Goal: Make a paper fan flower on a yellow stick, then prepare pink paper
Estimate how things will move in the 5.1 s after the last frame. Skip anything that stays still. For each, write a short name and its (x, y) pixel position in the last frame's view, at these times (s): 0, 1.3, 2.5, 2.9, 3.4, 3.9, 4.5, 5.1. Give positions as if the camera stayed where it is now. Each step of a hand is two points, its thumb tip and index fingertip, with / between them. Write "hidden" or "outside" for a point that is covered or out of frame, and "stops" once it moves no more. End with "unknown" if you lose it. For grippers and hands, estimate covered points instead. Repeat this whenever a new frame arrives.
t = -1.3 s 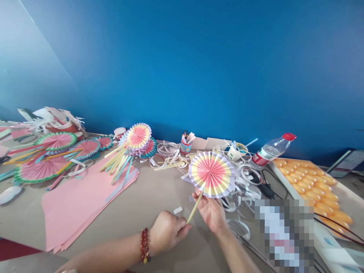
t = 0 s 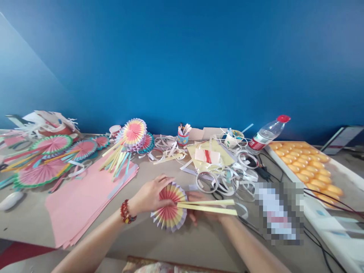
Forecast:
left hand: (175, 203)/(177, 179) (178, 198)/(181, 196) (177, 193)/(178, 198) (178, 197)/(179, 199) (181, 194)/(184, 197) stops

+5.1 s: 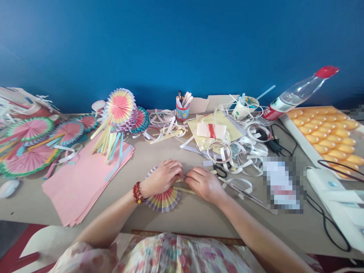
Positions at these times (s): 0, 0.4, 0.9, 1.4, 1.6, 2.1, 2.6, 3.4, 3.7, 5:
left hand: (180, 174)/(181, 179) (178, 174)/(181, 179) (180, 175)/(181, 179) (180, 174)/(181, 178) (180, 174)/(182, 176) (181, 177)/(181, 181) (181, 179)/(181, 182) (181, 180)/(179, 184) (181, 180)/(179, 184) (173, 185)/(175, 185)

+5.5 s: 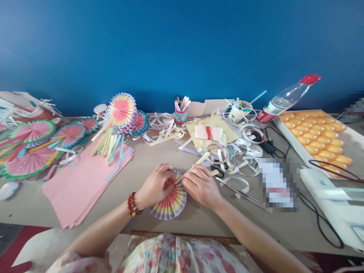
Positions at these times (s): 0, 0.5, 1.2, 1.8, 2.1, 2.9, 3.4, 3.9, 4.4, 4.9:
pink, yellow and lilac paper fan with handle: (168, 196) (169, 197) (169, 194) (171, 195) (170, 194) (169, 193) (168, 192) (168, 190) stops
yellow paper stick: (193, 167) (194, 166) (195, 166) (195, 165) (194, 165) (194, 163) (193, 162) (180, 158) (175, 161) (173, 164)

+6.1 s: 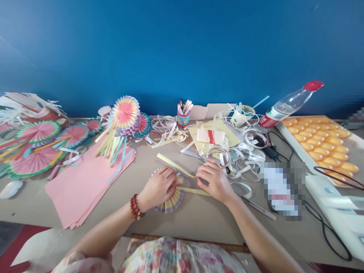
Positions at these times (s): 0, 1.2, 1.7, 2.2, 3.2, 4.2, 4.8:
pink, yellow and lilac paper fan with handle: (167, 190) (166, 189) (166, 190) (168, 189) (156, 171) (157, 170) (158, 169)
yellow paper stick: (176, 166) (186, 161) (186, 160) (187, 160) (186, 158) (178, 186) (171, 184)
left hand: (173, 184)/(176, 185) (181, 184)/(182, 185) (178, 183)/(178, 185) (176, 180)/(177, 181) (178, 179)/(177, 169) (162, 174)/(167, 177) (156, 169)/(160, 170)
right hand: (200, 175)/(198, 180) (187, 182)/(186, 184) (187, 179)/(185, 182) (190, 182)/(188, 181) (184, 166)/(181, 168) (185, 185)/(186, 190) (177, 181)/(176, 185)

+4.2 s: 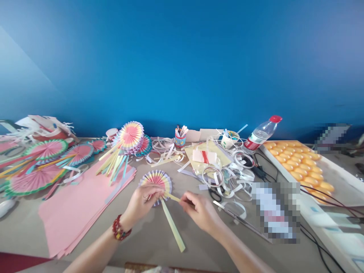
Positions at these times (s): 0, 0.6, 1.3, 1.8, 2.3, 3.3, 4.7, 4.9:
yellow paper stick: (176, 199) (169, 199) (169, 203) (189, 213) (201, 221) stops
thin white tape roll: (212, 176) (212, 176) (212, 176) (212, 176) (212, 176) (209, 171) (198, 170) (195, 172)
left hand: (161, 191)/(165, 194) (155, 187)/(158, 188) (154, 185)/(155, 188) (171, 196)/(171, 200) (188, 212)/(189, 212) (205, 180)/(210, 168) (203, 184)/(208, 179) (200, 186)/(206, 181)
right hand: (182, 203)/(184, 208) (174, 200)/(173, 204) (171, 203)/(171, 208) (196, 215)/(196, 221) (202, 224)/(203, 225) (215, 179)/(212, 179) (211, 182)/(210, 182) (208, 183)/(207, 182)

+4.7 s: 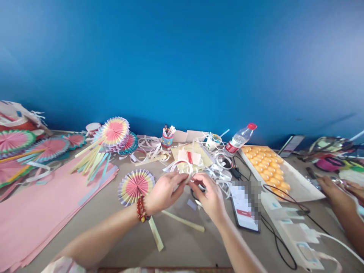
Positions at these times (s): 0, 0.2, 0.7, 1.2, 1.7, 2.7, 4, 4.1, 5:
thin white tape roll: (181, 171) (178, 173) (174, 180) (173, 182) (170, 186) (173, 184) (179, 187) stops
short strip of white tape: hidden hidden hidden hidden (179, 197) (185, 193) (170, 182) (161, 178) (150, 160)
left hand: (184, 184)/(190, 179) (182, 186)/(188, 181) (177, 188)/(178, 189) (174, 191)/(176, 190) (168, 194)/(169, 195) (167, 185)/(168, 189) (137, 185)/(144, 181) (138, 184)/(145, 178) (136, 186)/(141, 179)
right hand: (192, 182)/(191, 182) (190, 183)/(188, 182) (190, 187)/(189, 190) (185, 190)/(188, 186) (186, 198)/(190, 202) (194, 196)/(195, 199) (175, 207)/(171, 189) (166, 206)/(161, 186) (157, 185)/(149, 166)

